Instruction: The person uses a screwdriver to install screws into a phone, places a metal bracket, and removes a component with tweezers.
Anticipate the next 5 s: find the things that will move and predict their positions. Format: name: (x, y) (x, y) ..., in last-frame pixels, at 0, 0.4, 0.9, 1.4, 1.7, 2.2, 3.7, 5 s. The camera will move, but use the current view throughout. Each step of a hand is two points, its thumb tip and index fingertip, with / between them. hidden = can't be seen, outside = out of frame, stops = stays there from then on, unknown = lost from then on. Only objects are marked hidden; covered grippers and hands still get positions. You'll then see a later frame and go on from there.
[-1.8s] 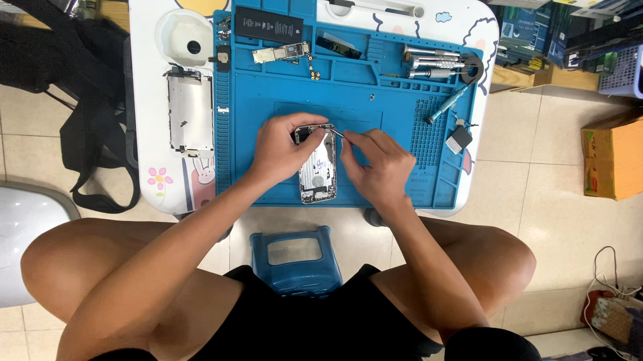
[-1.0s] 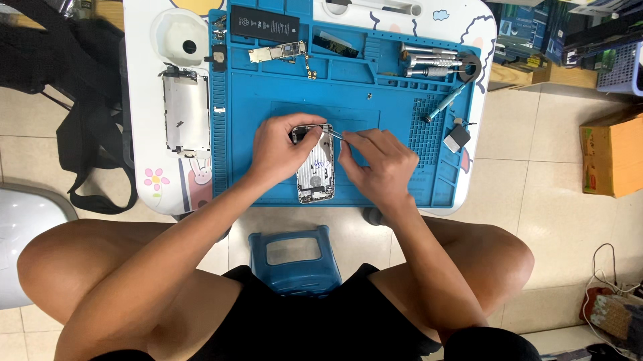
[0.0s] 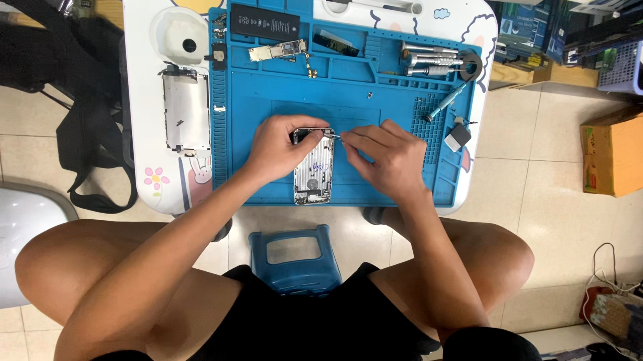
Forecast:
metal tweezers: (341, 137) (337, 137) (337, 136) (335, 135) (336, 136) (336, 137) (343, 136) (373, 125)
right hand: (346, 136)/(342, 140) (344, 135)/(342, 141) (344, 136)/(341, 141) (344, 134)/(340, 139) (345, 136)/(339, 138) (341, 139)/(339, 138) (344, 140)/(341, 141) (364, 126)/(360, 120)

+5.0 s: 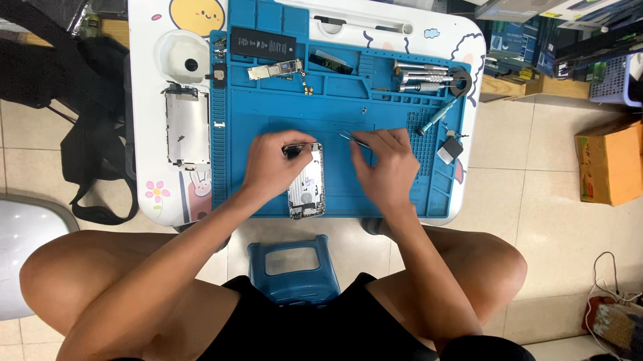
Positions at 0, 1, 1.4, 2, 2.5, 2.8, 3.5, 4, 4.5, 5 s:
teal precision screwdriver: (439, 114) (445, 107) (455, 123) (383, 129) (380, 134) (374, 130) (363, 155) (364, 153) (363, 155) (361, 149)
left hand: (305, 146)/(317, 137) (307, 155)/(313, 152) (309, 153)/(314, 147) (297, 120)/(300, 109) (298, 119)/(299, 118) (312, 119)/(316, 115) (311, 136)/(319, 132) (313, 138)/(320, 133) (316, 137)/(321, 134) (319, 133)/(325, 129)
right hand: (357, 139)/(353, 134) (422, 125)/(428, 118) (443, 112)/(449, 114) (373, 125)/(376, 120) (366, 131)/(372, 127) (369, 131)/(372, 122) (349, 150)/(349, 146) (351, 147)/(352, 144) (351, 154)/(358, 144) (353, 149)/(361, 139)

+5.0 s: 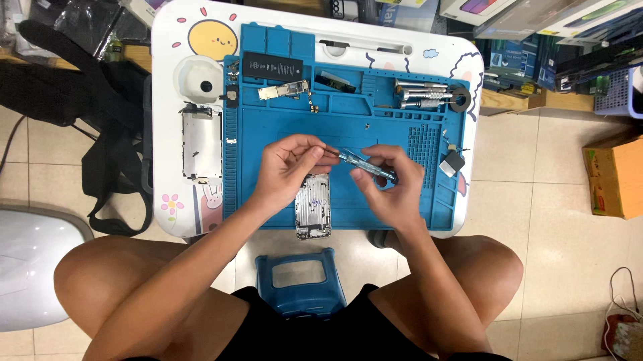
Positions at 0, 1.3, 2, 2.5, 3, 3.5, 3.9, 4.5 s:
teal precision screwdriver: (363, 164) (370, 167) (366, 164) (366, 162) (371, 157) (382, 155) (368, 167) (349, 168)
left hand: (324, 150)/(329, 146) (327, 165)/(330, 157) (326, 160)/(327, 154) (323, 158)/(325, 150) (330, 161)/(329, 140) (303, 163)/(307, 153) (303, 175)/(307, 165) (305, 172)/(307, 167)
right hand: (355, 165)/(363, 154) (356, 169)/(363, 162) (360, 165)/(363, 160) (358, 167)/(359, 159) (368, 157)/(365, 152) (385, 151)/(376, 150) (370, 163)/(364, 159) (344, 165)/(343, 162)

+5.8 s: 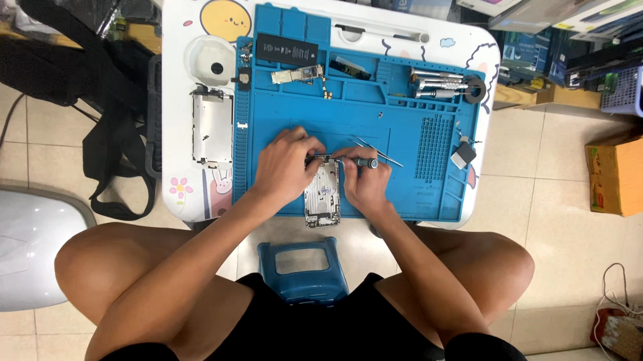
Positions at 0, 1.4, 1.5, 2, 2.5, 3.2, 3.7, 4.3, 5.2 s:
left hand: (318, 159)/(320, 153) (321, 178)/(319, 163) (320, 178)/(319, 163) (318, 178)/(320, 164) (315, 179)/(320, 164) stops
right hand: (345, 158)/(348, 154) (343, 156)/(346, 156) (347, 154)/(348, 154) (352, 152)/(352, 152) (345, 154)/(348, 151) (363, 149)/(359, 148) (358, 148)/(360, 147) (359, 149)/(358, 148) (350, 153)/(353, 156)

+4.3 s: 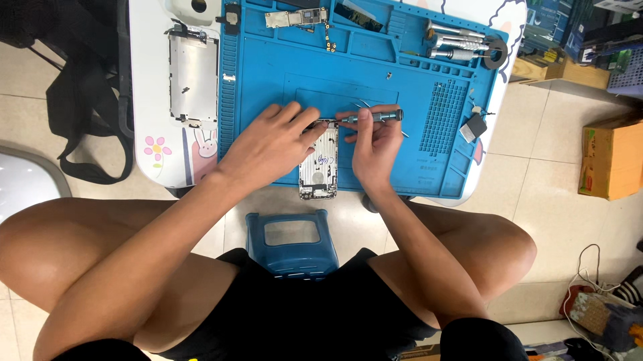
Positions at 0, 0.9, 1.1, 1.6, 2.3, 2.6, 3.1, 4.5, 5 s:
teal precision screwdriver: (369, 117) (366, 124) (360, 124) (343, 119) (340, 119) (338, 120) (341, 117) (344, 118) (348, 114)
right hand: (365, 113)/(363, 112) (355, 117)/(357, 120) (340, 116)/(347, 117) (330, 119)/(331, 108) (333, 111)/(327, 112) (339, 121)/(332, 114) (328, 119)/(332, 112) (333, 116)/(332, 108) (342, 112)/(336, 100)

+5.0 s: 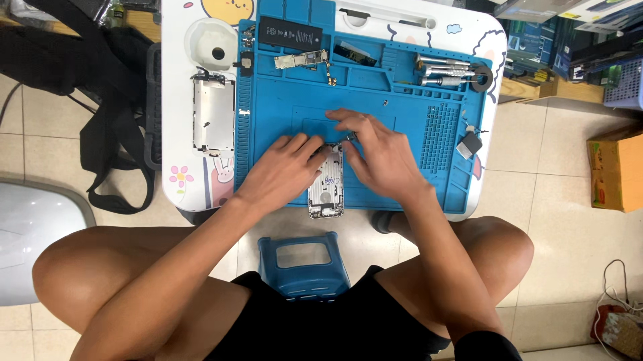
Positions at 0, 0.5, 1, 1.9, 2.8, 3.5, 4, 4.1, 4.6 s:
right hand: (344, 137)/(338, 127) (339, 142)/(336, 134) (342, 140)/(336, 126) (342, 145)/(335, 122) (345, 146)/(352, 121) (347, 140)/(349, 109) (340, 146)/(342, 129) (340, 147)/(345, 131) (338, 145)/(340, 134)

